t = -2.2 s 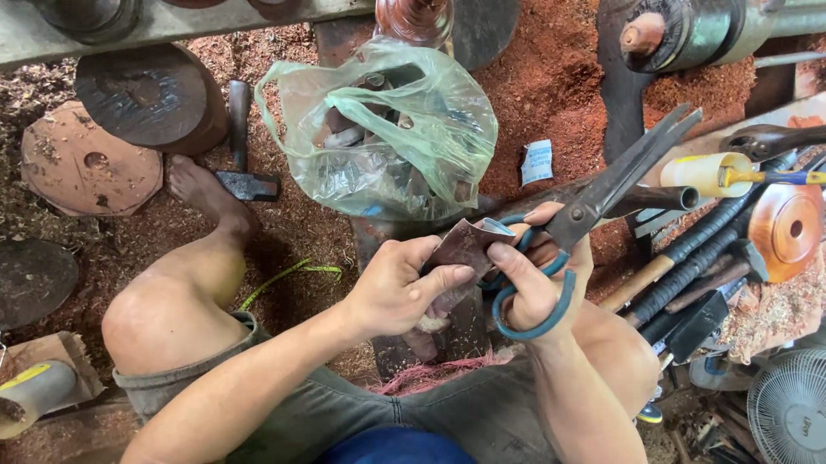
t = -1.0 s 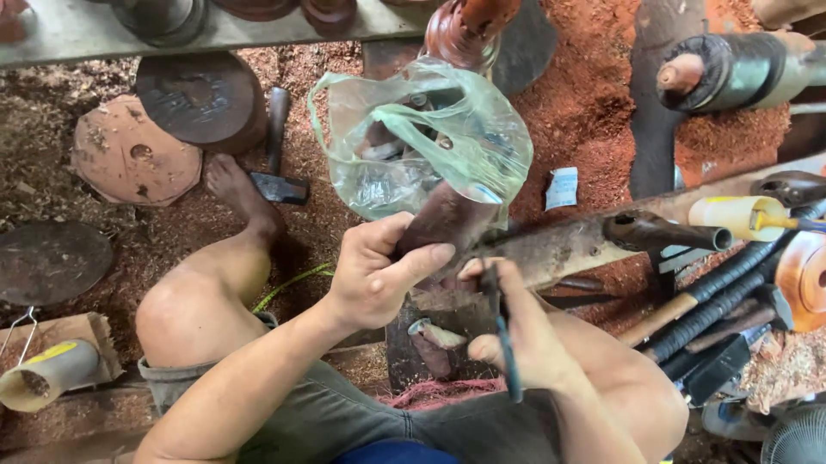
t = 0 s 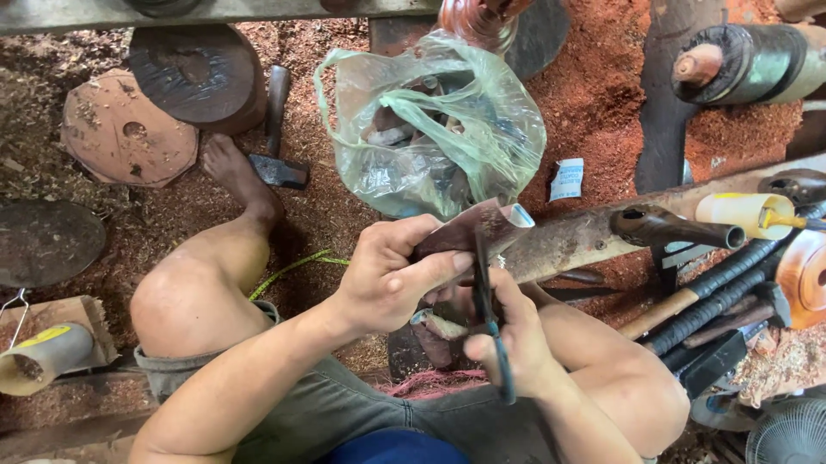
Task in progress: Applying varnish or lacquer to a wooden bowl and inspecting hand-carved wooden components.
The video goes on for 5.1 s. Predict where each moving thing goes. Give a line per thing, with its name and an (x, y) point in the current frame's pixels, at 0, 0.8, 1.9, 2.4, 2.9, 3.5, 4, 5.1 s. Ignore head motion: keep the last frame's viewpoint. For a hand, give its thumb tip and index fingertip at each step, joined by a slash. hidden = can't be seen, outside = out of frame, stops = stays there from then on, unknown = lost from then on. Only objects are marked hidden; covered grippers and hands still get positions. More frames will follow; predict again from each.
large scissors with teal handles: (485, 304) (466, 338) (466, 351) (469, 347) (460, 343) (475, 344) (551, 248) (724, 229)
small curled brown sandpaper piece: (472, 235) (446, 276) (444, 293) (450, 293) (449, 293) (447, 279) (488, 257) (461, 324)
left hand: (459, 260)/(458, 264) (420, 282)/(421, 280) (421, 306)/(421, 301) (431, 302)/(434, 300) (421, 300)/(415, 294) (414, 291)/(405, 292) (465, 279)/(473, 283) (432, 249)/(426, 239)
right hand: (471, 352)/(469, 276) (481, 392)/(452, 333) (460, 398)/(453, 343) (479, 402)/(450, 322) (458, 396)/(448, 316) (497, 396)/(470, 319) (483, 288)/(510, 248) (654, 234)/(692, 215)

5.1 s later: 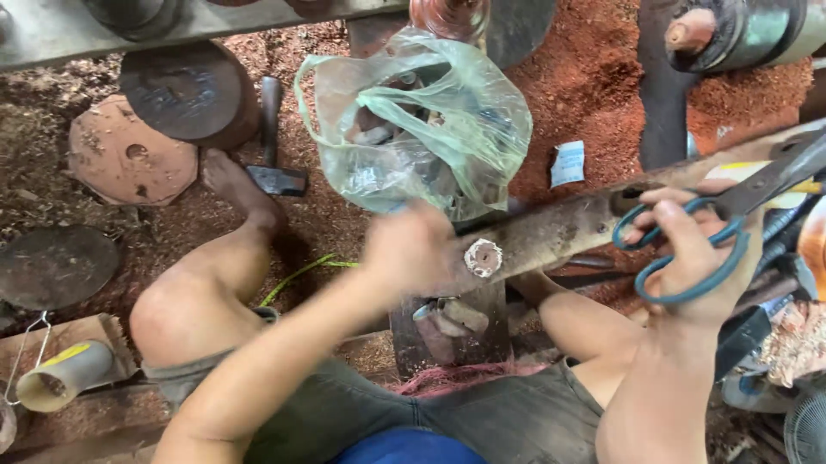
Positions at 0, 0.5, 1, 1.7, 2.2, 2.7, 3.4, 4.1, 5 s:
large scissors with teal handles: (741, 201) (625, 190) (584, 204) (606, 199) (608, 210) (599, 199) (568, 201) (564, 207) (667, 223)
wide worn brown sandpaper sheet: hidden hidden (460, 241) (479, 246) (483, 241) (477, 243) (482, 244) (483, 224) (518, 249)
left hand: (439, 244)/(433, 235) (382, 109)/(382, 95) (430, 224)/(443, 208) (456, 222)/(474, 183) (454, 229)/(471, 188) (458, 222)/(470, 178) (462, 253)/(487, 200) (487, 228)/(480, 206) (500, 253)/(490, 258)
right hand: (665, 212)/(706, 189) (571, 214)/(591, 194) (530, 232)/(551, 187) (526, 255)/(557, 200) (530, 239)/(567, 202) (527, 243)/(559, 193) (523, 234)/(549, 191) (500, 246)/(535, 203) (557, 238)/(614, 214)

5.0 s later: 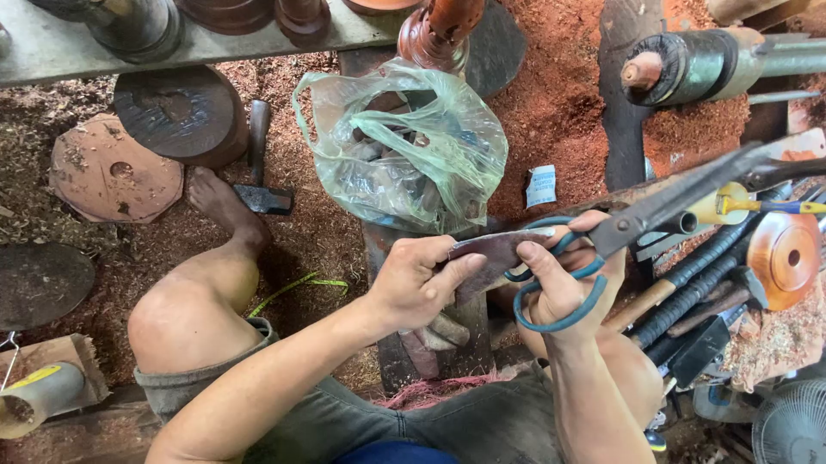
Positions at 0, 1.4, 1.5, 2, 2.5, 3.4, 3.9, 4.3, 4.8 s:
large scissors with teal handles: (619, 228) (471, 306) (472, 309) (476, 314) (481, 319) (463, 338) (458, 343) (541, 295) (542, 252)
wide worn brown sandpaper sheet: (493, 258) (447, 240) (447, 243) (451, 250) (407, 225) (424, 282) (416, 291) (404, 235) (467, 270)
left hand: (477, 262)/(468, 268) (448, 267)/(456, 263) (446, 270)/(457, 261) (432, 284)/(442, 278) (394, 238)/(406, 225) (414, 287)/(409, 291) (408, 298)/(405, 300) (395, 254)/(405, 246) (449, 271)/(461, 265)
right hand: (527, 246)/(575, 223) (458, 358)/(450, 269) (461, 363)/(451, 272) (455, 359)/(454, 284) (505, 365)/(461, 307) (482, 388)/(463, 320) (482, 395)/(461, 347) (521, 326)/(506, 302) (476, 300)/(502, 256)

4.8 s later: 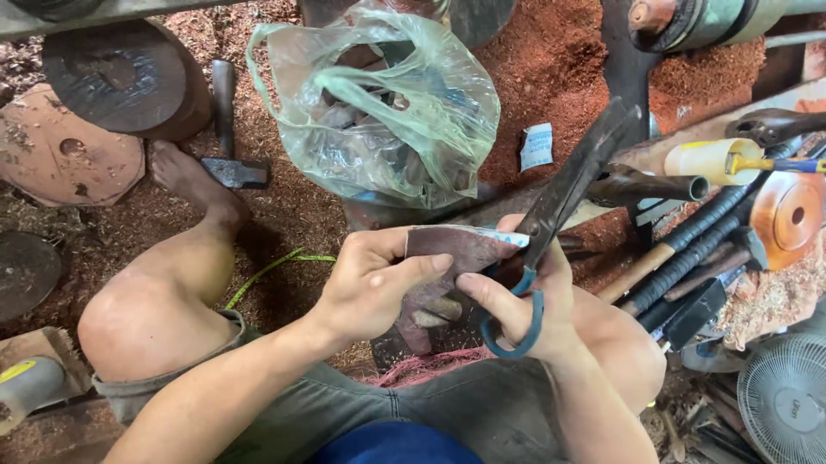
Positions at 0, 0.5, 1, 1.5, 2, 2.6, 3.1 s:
large scissors with teal handles: (539, 229) (644, 203) (570, 242) (558, 238) (579, 205) (554, 201) (583, 197)
wide worn brown sandpaper sheet: (458, 254) (408, 236) (458, 287) (453, 261) (443, 295) (434, 325) (434, 325)
left hand: (438, 256)/(451, 248) (384, 200)/(424, 254) (445, 239)/(466, 287) (441, 258)/(454, 239) (454, 350)/(448, 337) (368, 93)/(364, 92) (322, 67)/(323, 56)
right hand: (468, 283)/(496, 234) (546, 234)/(589, 202) (481, 289)/(527, 235) (502, 278)/(529, 233) (547, 223)/(567, 200) (519, 226)/(541, 194) (524, 228)/(554, 195)

